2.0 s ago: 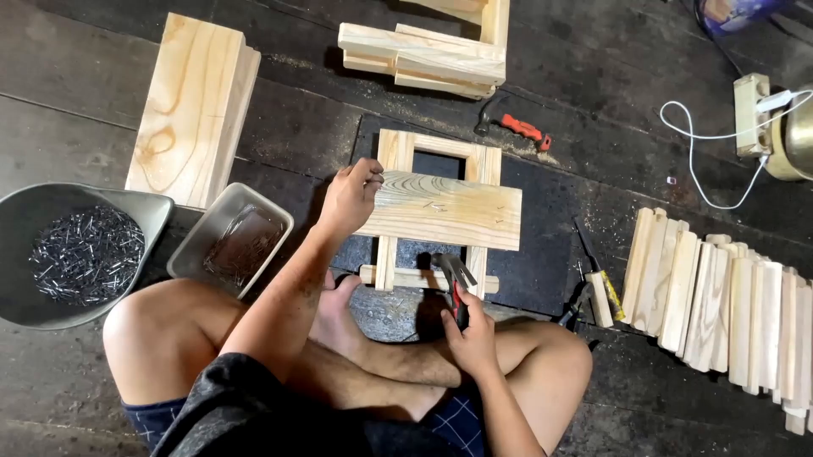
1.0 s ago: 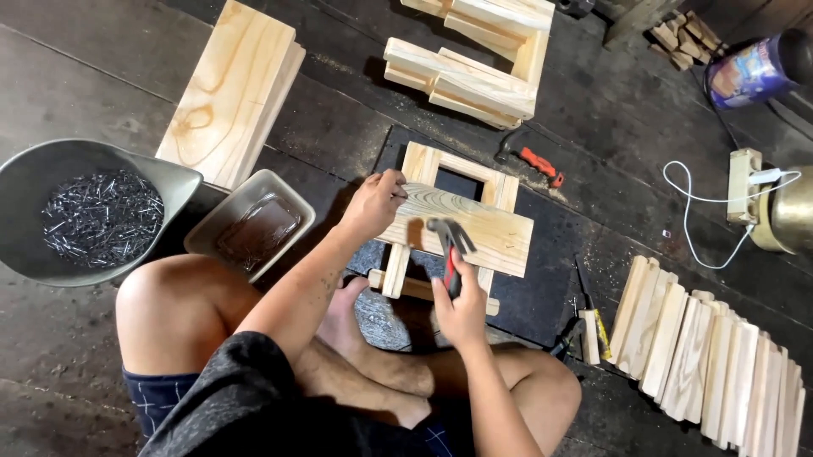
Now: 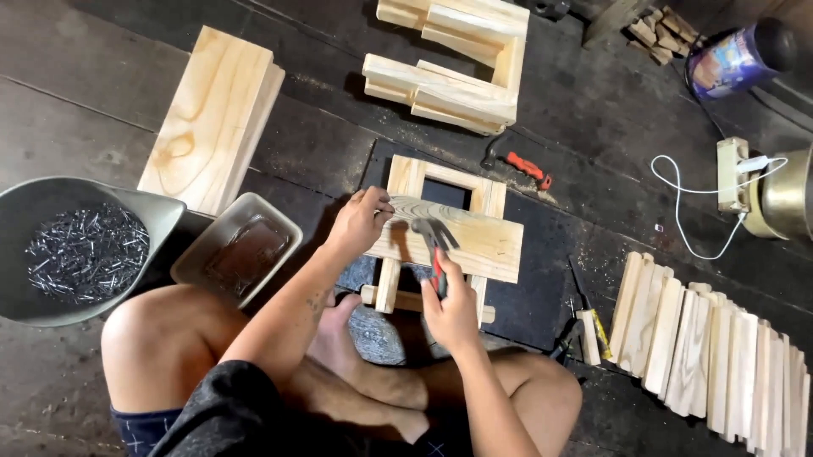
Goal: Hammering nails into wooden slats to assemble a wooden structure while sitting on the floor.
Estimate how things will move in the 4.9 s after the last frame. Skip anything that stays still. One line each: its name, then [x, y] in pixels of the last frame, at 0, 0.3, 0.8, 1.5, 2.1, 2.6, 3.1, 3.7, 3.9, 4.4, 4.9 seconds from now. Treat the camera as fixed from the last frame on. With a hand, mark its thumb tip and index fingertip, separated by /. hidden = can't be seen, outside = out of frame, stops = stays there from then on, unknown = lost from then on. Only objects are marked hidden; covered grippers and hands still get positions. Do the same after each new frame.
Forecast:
claw hammer with red and black handle: [436, 256] [481, 316] [479, 306] [462, 301] [457, 288] [429, 256] [410, 249] [448, 252] [430, 239] [432, 239] [421, 241]
left hand: [387, 215]/[385, 201] [414, 218]/[431, 214] [434, 238]/[442, 215] [381, 220]/[386, 222] [389, 224]/[384, 225] [389, 227]/[385, 229] [381, 229]/[379, 229] [365, 208]/[358, 197] [373, 209]/[365, 194] stops
right hand: [425, 283]/[435, 255] [464, 338]/[480, 316] [462, 327]/[479, 303] [449, 322]/[465, 297] [443, 312]/[460, 289] [418, 279]/[432, 254] [403, 278]/[407, 250] [436, 281]/[448, 255] [420, 266]/[431, 240] [420, 268]/[431, 249] [409, 270]/[417, 250]

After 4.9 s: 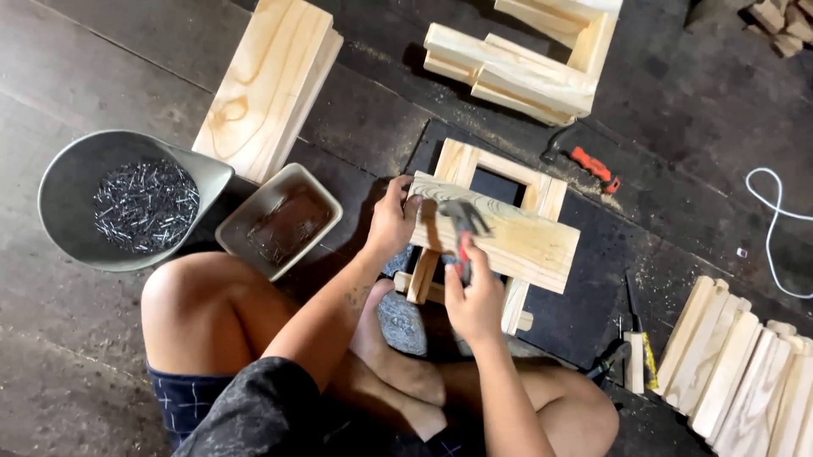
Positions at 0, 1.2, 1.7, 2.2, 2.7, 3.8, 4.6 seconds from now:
claw hammer with red and black handle: [465, 239] [478, 230] [476, 235] [453, 249] [451, 244] [530, 361] [531, 361]
left hand: [421, 199]/[414, 179] [420, 197]/[413, 180] [423, 200]/[414, 182] [423, 205]/[414, 185] [417, 200]/[411, 182] [477, 233]/[479, 229] [468, 243]/[481, 221]
right hand: [448, 267]/[459, 248] [462, 260]/[476, 240] [461, 261]/[474, 245] [442, 276]/[450, 256] [437, 267]/[447, 238] [509, 380]/[533, 359] [510, 382]/[533, 364]

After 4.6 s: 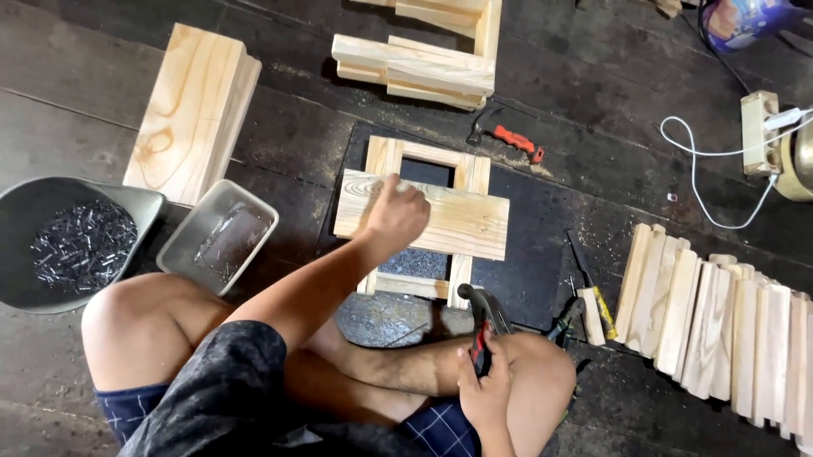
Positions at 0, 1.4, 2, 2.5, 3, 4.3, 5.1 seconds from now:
claw hammer with red and black handle: [481, 330] [476, 324] [455, 297] [409, 197] [398, 186] [397, 195] [404, 208]
left hand: [405, 229]/[413, 207] [399, 219]/[415, 209] [214, 255]/[223, 239] [355, 173]/[349, 163] [363, 167]/[367, 168] [360, 169]/[360, 181] [362, 167]/[354, 168]
right hand: [464, 353]/[484, 333] [458, 346]/[477, 323] [440, 320]/[458, 292] [400, 219]/[411, 197] [385, 211]/[393, 197] [386, 213]/[396, 194] [394, 235]/[403, 215]

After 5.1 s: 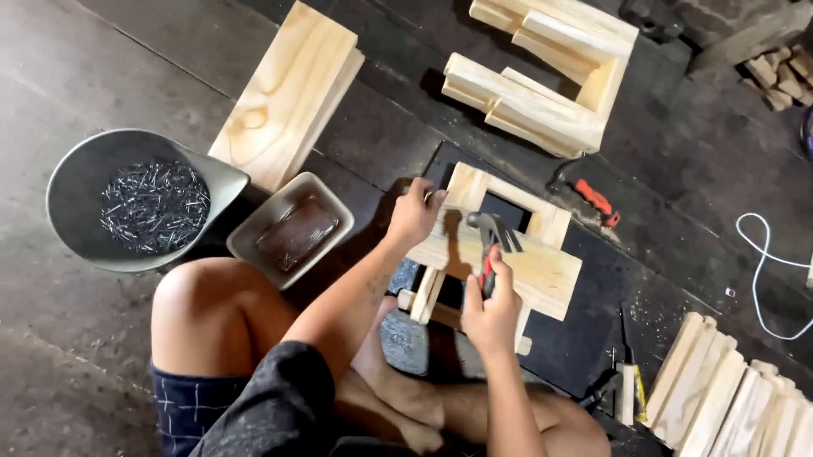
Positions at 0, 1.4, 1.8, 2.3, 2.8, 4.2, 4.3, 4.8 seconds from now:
claw hammer with red and black handle: [490, 254] [465, 249] [462, 246] [501, 307] [600, 331] [555, 304] [587, 322] [586, 331]
left hand: [446, 193]/[433, 189] [439, 200]/[433, 202] [438, 195]/[433, 194] [436, 191]/[430, 191] [534, 257]/[548, 226] [533, 252]/[537, 242] [538, 248]/[536, 237] [530, 251]/[533, 239]
right hand: [474, 278]/[488, 260] [453, 271]/[464, 252] [456, 272]/[460, 244] [484, 330]/[501, 306] [576, 350]/[605, 334] [541, 327]/[551, 309] [561, 334]/[584, 326] [562, 331]/[562, 343]

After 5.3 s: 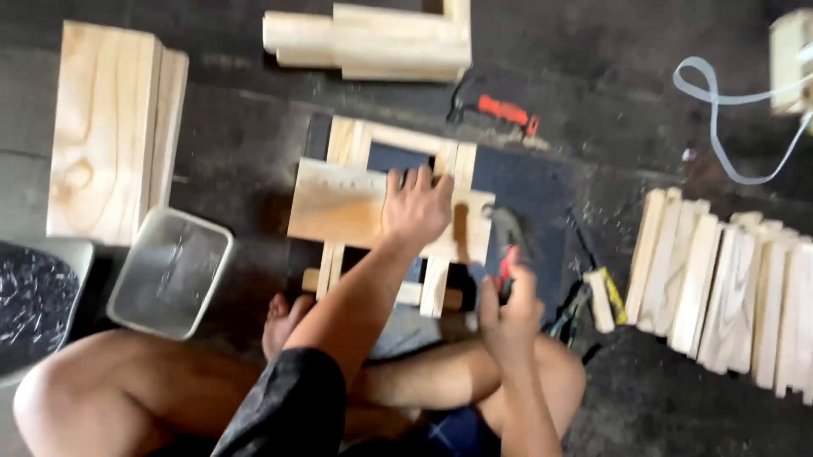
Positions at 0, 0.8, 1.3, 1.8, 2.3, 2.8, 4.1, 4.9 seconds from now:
claw hammer with red and black handle: [511, 254] [494, 267] [485, 262] [497, 261] [569, 264] [547, 254] stops
narrow wooden slat: hidden hidden hidden hidden hidden hidden [651, 213] [391, 277]
left hand: [447, 185]/[441, 190] [449, 191]/[442, 194] [446, 188]/[443, 190] [449, 182]/[450, 173] [460, 256]/[470, 216] [412, 244]/[417, 209] [353, 309]/[349, 270] [324, 273]/[319, 249]
right hand: [490, 280]/[509, 266] [477, 294]/[488, 274] [466, 286]/[479, 264] [479, 288]/[490, 269] [542, 276]/[570, 252] [537, 264]/[555, 256] [663, 298]/[669, 280] [459, 282]/[473, 264]

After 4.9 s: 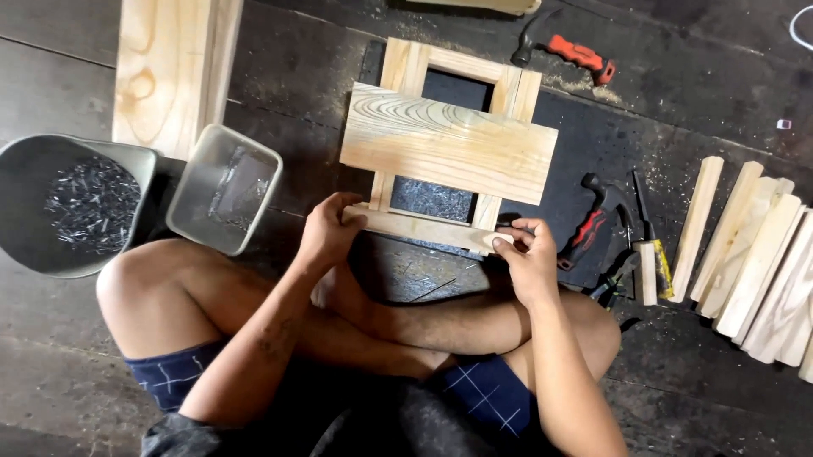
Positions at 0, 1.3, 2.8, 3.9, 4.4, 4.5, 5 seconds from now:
left hand: [363, 218]/[359, 195] [363, 219]/[361, 205] [95, 180]/[94, 167] [360, 224]/[354, 205] [358, 226]/[351, 206] [359, 225]/[353, 205] [95, 187]/[81, 170]
right hand: [497, 241]/[514, 225] [496, 238]/[508, 234] [567, 244]/[594, 232] [496, 250]/[520, 249] [497, 249]/[519, 247] [497, 249]/[520, 248] [597, 240]/[630, 245]

